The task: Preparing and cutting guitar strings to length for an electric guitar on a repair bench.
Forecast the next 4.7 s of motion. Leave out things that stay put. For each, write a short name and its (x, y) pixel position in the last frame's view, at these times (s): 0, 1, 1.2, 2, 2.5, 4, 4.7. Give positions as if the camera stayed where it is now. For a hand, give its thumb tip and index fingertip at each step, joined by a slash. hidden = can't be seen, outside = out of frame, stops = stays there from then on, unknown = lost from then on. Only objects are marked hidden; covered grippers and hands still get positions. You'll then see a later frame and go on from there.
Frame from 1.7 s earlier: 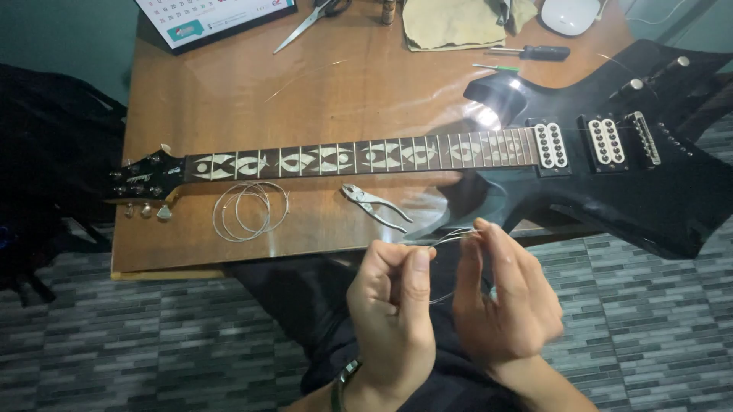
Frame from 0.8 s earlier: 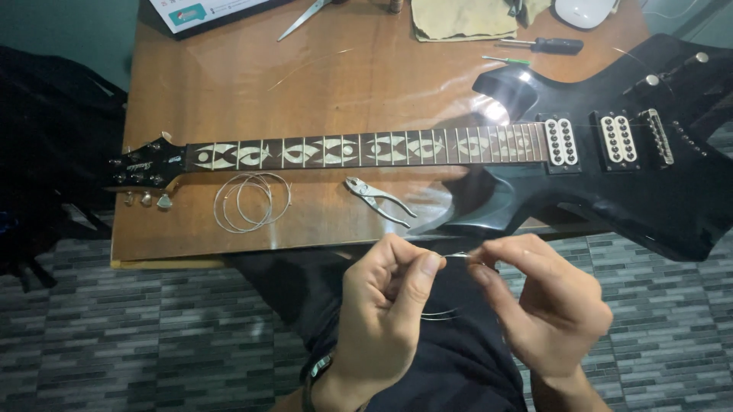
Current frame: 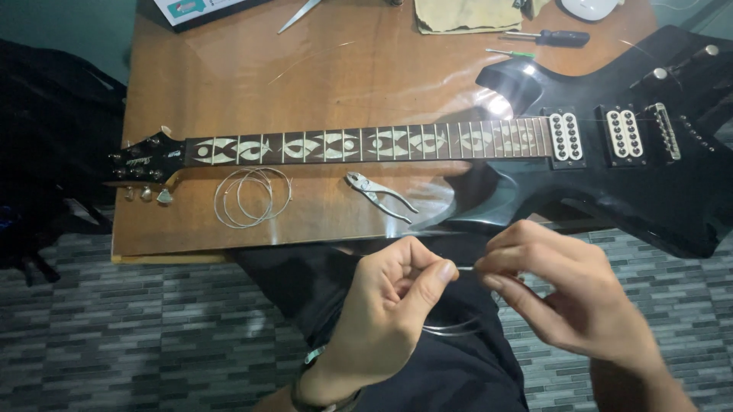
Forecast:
coiled guitar string with brass ball end: (449, 299) (450, 329) (450, 330) (453, 335) (451, 338) (414, 271) (408, 283)
left hand: (452, 266)/(446, 286) (495, 357)/(497, 359) (492, 357)/(475, 366) (477, 393)/(465, 394) (488, 388)/(463, 395) (412, 258)/(410, 273) (409, 260)/(408, 275)
right hand: (485, 280)/(482, 275) (507, 355)/(515, 361) (495, 368)/(512, 368) (500, 377)/(518, 378) (498, 375)/(520, 379) (444, 245)/(461, 238) (460, 242)/(466, 259)

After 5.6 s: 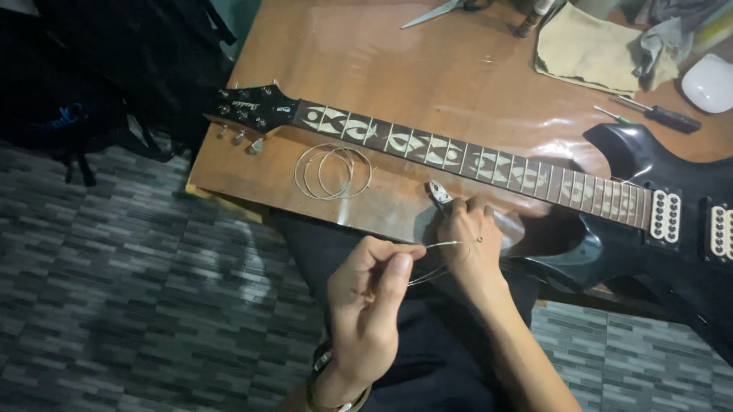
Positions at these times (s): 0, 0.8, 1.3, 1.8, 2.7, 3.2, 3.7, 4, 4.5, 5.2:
coiled guitar string with brass ball end: (419, 263) (494, 300) (506, 303) (504, 301) (500, 302) (499, 291) (501, 291) (499, 291) (494, 292) (504, 296)
silver slip-joint pliers: (447, 204) (547, 365) (576, 358) (565, 363) (553, 343) (560, 357) (556, 359) (553, 359) (548, 350) (558, 355)
left hand: (401, 258)/(419, 255) (537, 367)/(529, 354) (545, 368)/(536, 347) (552, 376)/(546, 349) (553, 369)/(540, 349) (540, 328)/(529, 341) (541, 343)/(536, 341) (540, 340)/(538, 339) (536, 336)/(526, 336) (553, 366)/(541, 345)
right hand: (452, 219)/(458, 213) (531, 367)/(491, 348) (550, 356)/(511, 345) (540, 348)/(500, 337) (535, 352)/(498, 329) (540, 358)/(518, 333) (537, 357)/(517, 337) (534, 358)/(514, 338) (520, 334)/(550, 314) (536, 354)/(523, 334)

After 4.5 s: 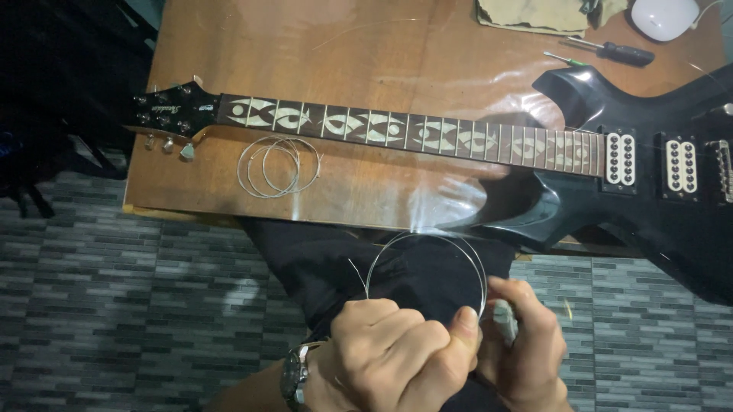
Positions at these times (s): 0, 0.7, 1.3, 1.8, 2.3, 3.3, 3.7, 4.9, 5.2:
coiled guitar string with brass ball end: (426, 280) (436, 284) (432, 283) (435, 282) (434, 274) (435, 270) (433, 271) (392, 269) (393, 273)
silver slip-joint pliers: (504, 324) (509, 331) (506, 324) (502, 326) (499, 315) (507, 317) (507, 320) (396, 186) (397, 175)
left hand: (472, 323)/(462, 324) (487, 355)/(478, 331) (486, 345)/(474, 320) (484, 330)/(475, 327) (463, 304)/(462, 300) (482, 312)/(471, 314) (474, 311)/(470, 307) (355, 235)/(370, 241) (373, 255)/(391, 258)
right hand: (478, 310)/(504, 286) (489, 333)/(477, 312) (488, 320)/(498, 289) (485, 337)/(478, 305) (477, 324)/(472, 284) (489, 343)/(480, 305) (487, 336)/(473, 322) (400, 198)/(408, 183) (405, 186)/(407, 174)

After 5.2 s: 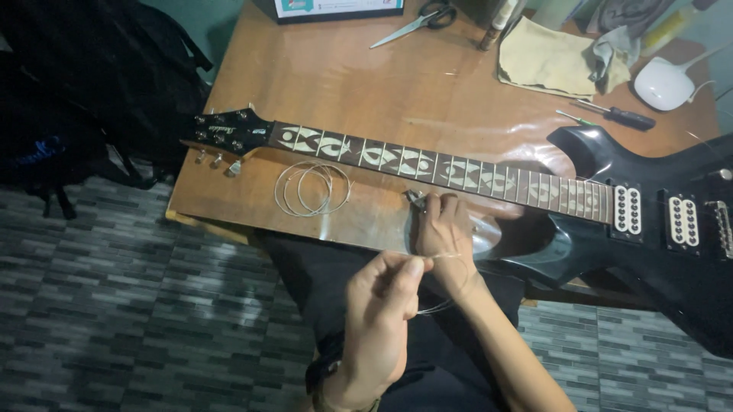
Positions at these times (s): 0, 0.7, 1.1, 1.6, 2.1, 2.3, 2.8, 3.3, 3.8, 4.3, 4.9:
coiled guitar string with brass ball end: (431, 283) (435, 293) (441, 322) (459, 317) (460, 321) (448, 331) (460, 308) (465, 306) (459, 316) (436, 306) (313, 195)
left hand: (414, 264)/(428, 270) (435, 271)/(444, 282) (487, 310)/(485, 320) (479, 296)/(484, 311) (490, 305)/(493, 314) (480, 306)/(480, 321) (454, 283)/(460, 299) (457, 291)/(467, 304) (451, 284)/(456, 299) (439, 277)/(442, 291) (310, 207)/(267, 178)
right hand: (430, 214)/(433, 203) (518, 321)/(537, 316) (508, 323)/(491, 323) (522, 311)/(542, 302) (524, 300)/(523, 290) (509, 336)/(492, 345) (503, 298)/(527, 297) (500, 289)/(503, 278) (506, 329)/(498, 318) (470, 302)/(459, 298) (338, 192)/(337, 191)

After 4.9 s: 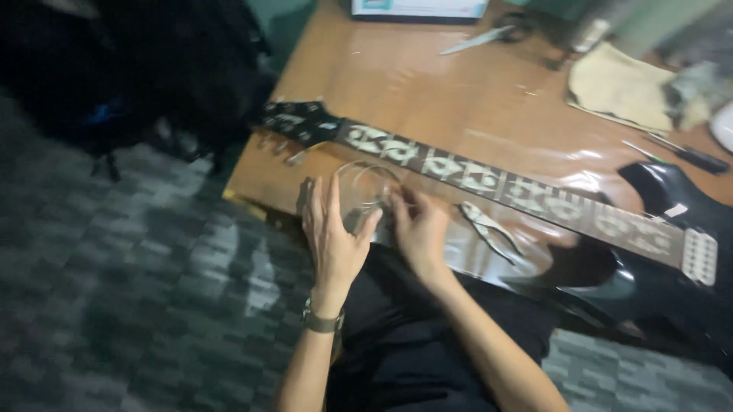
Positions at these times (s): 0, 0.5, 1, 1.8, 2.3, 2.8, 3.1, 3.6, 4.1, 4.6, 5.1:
thin uncoiled guitar string: hidden hidden outside (554, 188) (556, 223) (559, 279) (562, 329) (558, 326) (554, 324) (498, 280) (505, 284)
left hand: (377, 212)/(338, 178) (451, 205)/(443, 195) (666, 213)/(632, 216) unknown
right hand: (401, 200)/(398, 198) (571, 320)/(566, 310) outside outside (645, 324)/(638, 307) (576, 348)/(563, 359) (546, 341)/(539, 331) (528, 375)/(513, 368) (555, 334)/(551, 333) (506, 258)/(497, 253) (497, 243)/(505, 235)

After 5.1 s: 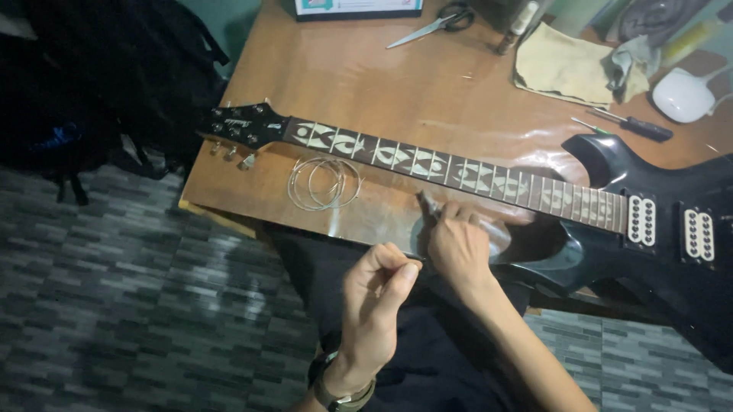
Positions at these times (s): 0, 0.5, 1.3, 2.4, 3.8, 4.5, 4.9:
silver slip-joint pliers: (434, 211) (490, 360) (494, 349) (502, 362) (503, 336) (510, 351) (511, 339)
thin uncoiled guitar string: (421, 260) (476, 299) (495, 297) (492, 308) (504, 303) (508, 314) (509, 318)
left hand: (412, 266)/(405, 282) (452, 305)/(463, 296) (472, 315)/(477, 306) (471, 316)/(481, 307) (486, 316)/(491, 308) (497, 324)/(493, 323) (498, 325)/(492, 324)
right hand: (443, 224)/(451, 215) (491, 372)/(451, 379) (493, 363)/(486, 398) (512, 373)/(466, 372) (497, 345)/(484, 307) (501, 360)/(481, 364) (499, 341)/(502, 305)

